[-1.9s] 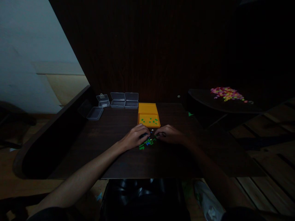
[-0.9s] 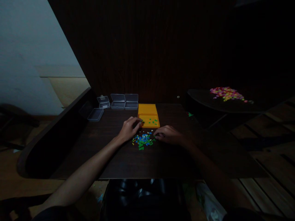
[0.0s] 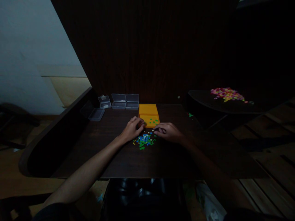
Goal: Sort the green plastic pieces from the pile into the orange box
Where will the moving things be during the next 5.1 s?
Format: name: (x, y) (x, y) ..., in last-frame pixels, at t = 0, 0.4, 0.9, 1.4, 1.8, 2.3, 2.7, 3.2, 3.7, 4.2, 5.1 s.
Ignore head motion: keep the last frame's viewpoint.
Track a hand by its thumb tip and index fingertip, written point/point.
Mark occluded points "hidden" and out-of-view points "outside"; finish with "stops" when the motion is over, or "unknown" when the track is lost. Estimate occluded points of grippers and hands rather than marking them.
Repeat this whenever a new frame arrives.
small green plastic piece: hidden hidden hidden hidden hidden hidden hidden hidden (154, 136) (153, 124) (149, 119)
right hand: (155, 132)/(153, 131) (149, 128)/(148, 128) (148, 119)/(148, 120) (153, 122)/(150, 122) (159, 138)/(155, 136) (157, 137)/(155, 137) (157, 137)/(155, 137) (157, 137)/(154, 136) (156, 137)/(154, 137) (153, 125)/(153, 126) (151, 119)/(149, 119)

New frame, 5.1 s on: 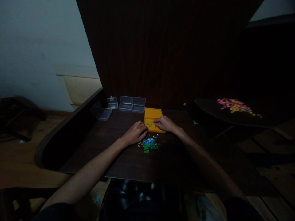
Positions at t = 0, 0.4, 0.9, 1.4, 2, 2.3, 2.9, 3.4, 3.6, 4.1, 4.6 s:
small green plastic piece: hidden hidden hidden hidden hidden hidden hidden (157, 135) (158, 134) (159, 133) (160, 129)
left hand: (147, 132)/(148, 133) (147, 132)/(148, 132) (149, 135)/(151, 135) (153, 145)/(156, 142) (153, 144)/(156, 142) (153, 143)/(155, 143) (153, 142)/(154, 142) (155, 140)/(156, 142) (154, 137)/(155, 138) (153, 136)/(154, 134) (152, 135)/(153, 134)
right hand: (156, 124)/(153, 123) (159, 127)/(157, 127) (157, 140)/(154, 141) (159, 141)/(156, 141) (159, 142)/(155, 141) (158, 142)/(156, 143) (157, 141)/(157, 143) (158, 136)/(158, 137) (159, 136)/(159, 137) (159, 135)/(159, 134) (160, 130)/(160, 130)

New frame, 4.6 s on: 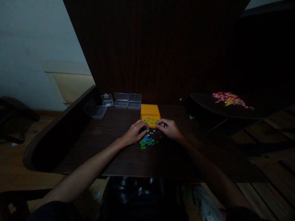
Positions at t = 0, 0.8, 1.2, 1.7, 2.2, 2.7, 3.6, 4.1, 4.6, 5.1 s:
small green plastic piece: (156, 125) (152, 121) hidden hidden hidden hidden hidden hidden hidden hidden
small green plastic piece: (149, 129) (148, 126) (148, 126) (147, 124) (147, 124) (150, 120) (154, 120) hidden hidden hidden
left hand: (149, 131)/(149, 130) (148, 129)/(148, 128) (147, 128)/(148, 126) (146, 126)/(146, 122) (147, 126)/(147, 124) (146, 124)/(147, 124) (146, 124)/(145, 125) (146, 125)/(145, 125) (147, 126)/(145, 125) (147, 127)/(145, 125)
right hand: (157, 126)/(156, 126) (154, 121)/(152, 122) (155, 121)/(152, 122) (150, 123)/(149, 123) (146, 127)/(148, 124) (151, 122)/(150, 121) (156, 120)/(154, 121) (157, 121)/(155, 122) stops

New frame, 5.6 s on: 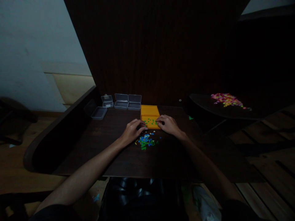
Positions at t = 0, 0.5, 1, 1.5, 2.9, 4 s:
small green plastic piece: hidden hidden hidden hidden (157, 143) (157, 131)
left hand: (147, 129)/(146, 126) (147, 129)/(146, 127) (146, 128)/(146, 122) (143, 127)/(145, 124) (145, 130)/(147, 130) (147, 133)/(149, 133)
right hand: (157, 122)/(155, 123) (147, 128)/(147, 128) (148, 127)/(145, 127) (153, 123)/(152, 124) (160, 146)/(155, 142) (158, 132)/(158, 133)

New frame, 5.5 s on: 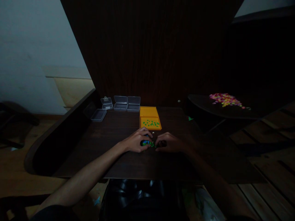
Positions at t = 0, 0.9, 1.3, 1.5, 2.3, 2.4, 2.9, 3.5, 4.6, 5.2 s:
small green plastic piece: hidden (143, 125) (143, 125) (143, 124) (144, 124) (144, 124) (145, 125) (150, 123) hidden hidden
left hand: (149, 146)/(153, 145) (143, 125)/(142, 125) (143, 126)/(143, 124) (143, 126)/(143, 124) (144, 126)/(144, 124) (144, 126)/(144, 124) (145, 126)/(144, 124) (143, 127)/(144, 125) (143, 131)/(146, 129) (148, 143)/(150, 142)
right hand: (156, 151)/(156, 148) (158, 124)/(157, 126) (155, 119)/(156, 122) (156, 119)/(156, 122) (147, 127)/(145, 126) (146, 127)/(145, 126) (147, 125)/(145, 125) (151, 123)/(151, 124) (149, 128)/(150, 125) (155, 145)/(153, 143)

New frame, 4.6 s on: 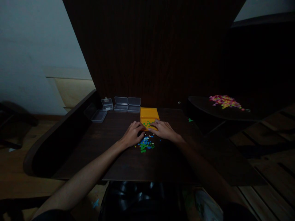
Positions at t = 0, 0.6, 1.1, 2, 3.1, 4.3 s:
left hand: (144, 132)/(146, 130) (148, 144)/(151, 143) stops
right hand: (150, 129)/(150, 126) (156, 146)/(153, 144) (156, 148)/(153, 147) (156, 146)/(154, 147) (155, 143)/(150, 143) (155, 145)/(153, 144)

